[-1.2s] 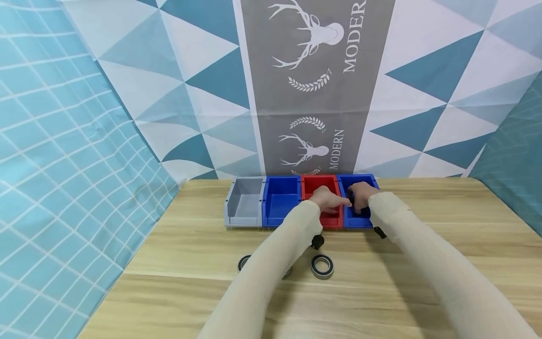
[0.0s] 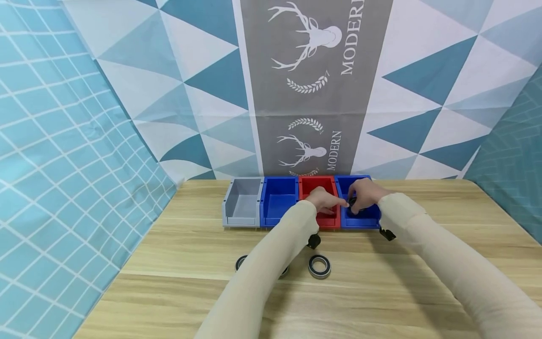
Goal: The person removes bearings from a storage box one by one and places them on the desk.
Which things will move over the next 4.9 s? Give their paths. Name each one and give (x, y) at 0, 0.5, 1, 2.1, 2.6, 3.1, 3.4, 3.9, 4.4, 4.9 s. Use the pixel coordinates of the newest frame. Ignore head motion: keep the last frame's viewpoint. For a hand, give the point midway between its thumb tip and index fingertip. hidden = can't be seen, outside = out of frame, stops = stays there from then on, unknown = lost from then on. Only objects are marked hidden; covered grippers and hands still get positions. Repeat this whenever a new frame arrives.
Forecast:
black and silver ball bearing: (353, 202) (355, 204) (356, 205) (358, 209) (359, 215) (360, 221) (359, 227) (360, 233) (360, 239) (359, 245)
right hand: (349, 206) (350, 208) (350, 208) (351, 213) (352, 218) (354, 226) (352, 234) (351, 240) (352, 246) (351, 253)

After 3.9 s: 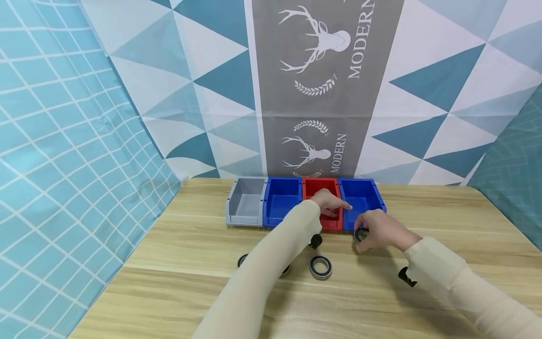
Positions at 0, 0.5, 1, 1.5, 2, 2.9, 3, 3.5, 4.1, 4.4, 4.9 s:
black and silver ball bearing: (362, 235) (363, 241) (362, 247) (362, 253) (360, 255) (359, 262) (359, 262) (359, 264) (359, 267) stops
right hand: (354, 242) (355, 248) (354, 255) (354, 261) (353, 264) (353, 271) (353, 271) (353, 274) stops

